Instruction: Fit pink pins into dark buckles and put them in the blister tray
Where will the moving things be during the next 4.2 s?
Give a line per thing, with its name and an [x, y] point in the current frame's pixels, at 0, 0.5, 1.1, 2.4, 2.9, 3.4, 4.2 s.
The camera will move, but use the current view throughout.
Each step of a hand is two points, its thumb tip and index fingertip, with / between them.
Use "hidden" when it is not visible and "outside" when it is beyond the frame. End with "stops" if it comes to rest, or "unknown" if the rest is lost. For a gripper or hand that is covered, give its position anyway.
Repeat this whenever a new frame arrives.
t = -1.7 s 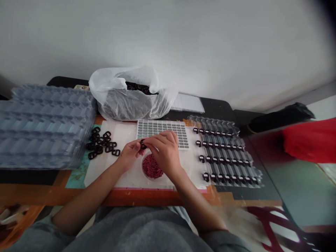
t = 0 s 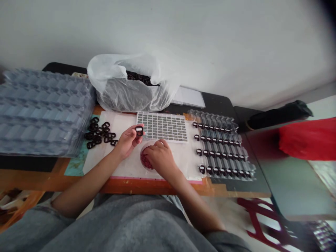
dark buckle: [139, 131] [143, 136] [143, 136] [142, 135] [143, 136] [144, 136] [246, 133]
pink pin: hidden [151, 141] [145, 134] [146, 133] hidden hidden hidden
left hand: [135, 131]/[142, 126] [138, 134]/[148, 130] [139, 134]/[148, 132] [139, 135]/[147, 130] [139, 136]/[147, 131] [143, 137]/[145, 131] [126, 120]/[129, 125]
right hand: [147, 152]/[146, 155] [154, 141]/[153, 142] [149, 134]/[147, 137] [153, 136]/[146, 133] [157, 141]/[144, 133] [152, 142]/[143, 142] [253, 132]/[246, 132]

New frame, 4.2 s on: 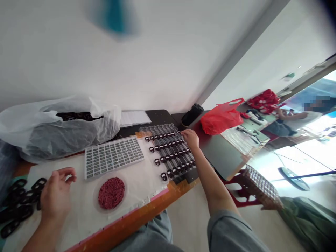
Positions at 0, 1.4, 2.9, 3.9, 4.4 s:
dark buckle: [181, 133] [177, 134] [173, 135] stops
dark buckle: [56, 203] [56, 203] [107, 192] [84, 173] [92, 173]
left hand: [58, 171]/[69, 172] [34, 174]/[43, 181] [100, 200]/[107, 186] [63, 182]/[82, 169] [73, 180]/[90, 171]
right hand: [182, 132]/[180, 133] [180, 136]/[177, 136] [102, 190]/[91, 190] [136, 139]/[134, 140] [91, 172]/[86, 173]

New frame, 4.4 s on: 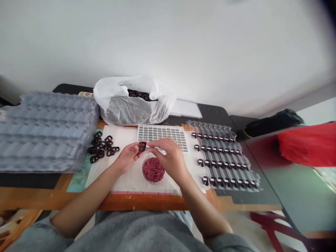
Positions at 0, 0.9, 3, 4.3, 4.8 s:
right hand: [151, 146]/[148, 145] [148, 145]/[142, 145] outside [150, 169]/[148, 169] [151, 166]/[147, 166]

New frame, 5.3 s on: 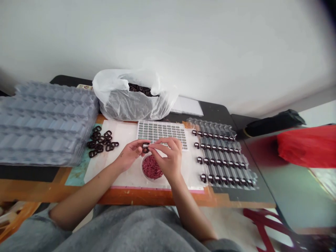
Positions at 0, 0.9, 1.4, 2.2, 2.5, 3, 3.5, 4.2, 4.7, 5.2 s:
dark buckle: [146, 148] [146, 149] [146, 148] [146, 148] [146, 148] [146, 149] [145, 148] [147, 148] [199, 119] [194, 120]
left hand: [142, 148]/[148, 142] [142, 148]/[149, 142] [143, 149]/[148, 142] [145, 150]/[147, 141] [145, 151]/[146, 141] [147, 152]/[146, 142] [147, 152]/[146, 142] [148, 152]/[147, 142] [133, 143]/[134, 140] unknown
right hand: [151, 145]/[149, 145] [150, 146]/[148, 148] [155, 152]/[149, 146] [154, 153]/[149, 147] [154, 153]/[148, 147] [154, 153]/[148, 148] [152, 155]/[146, 147] [151, 154]/[148, 154] [201, 120]/[199, 120] [197, 123]/[195, 122]

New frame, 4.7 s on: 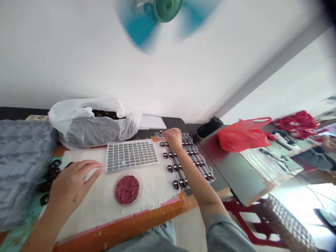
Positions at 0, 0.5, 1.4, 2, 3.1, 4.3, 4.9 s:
dark buckle: [79, 177] [79, 177] [96, 176] [111, 167] [111, 170] [110, 168] [108, 166]
right hand: [163, 134]/[163, 134] [163, 136]/[161, 136] [136, 163]/[134, 160] [149, 144]/[147, 143] [114, 168]/[112, 169] [123, 173]/[110, 170] [125, 185]/[125, 189]

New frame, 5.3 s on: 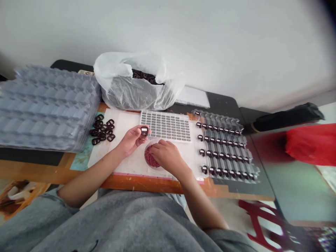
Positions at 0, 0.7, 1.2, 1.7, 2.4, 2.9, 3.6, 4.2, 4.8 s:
dark buckle: [144, 132] [149, 137] [149, 137] [149, 139] [148, 135] [147, 134] [208, 115] [205, 114] [202, 115]
left hand: [141, 130]/[148, 127] [146, 134]/[151, 132] [146, 135]/[152, 132] [147, 137]/[152, 133] [146, 133]/[149, 131] [146, 133]/[149, 130] [139, 121]/[147, 125] [135, 120]/[142, 125] [118, 132]/[119, 125]
right hand: [153, 153]/[153, 154] [155, 135]/[153, 135] [153, 135]/[151, 136] [154, 136]/[150, 137] [157, 141]/[149, 135] [152, 140]/[148, 140] [210, 117]/[207, 117] stops

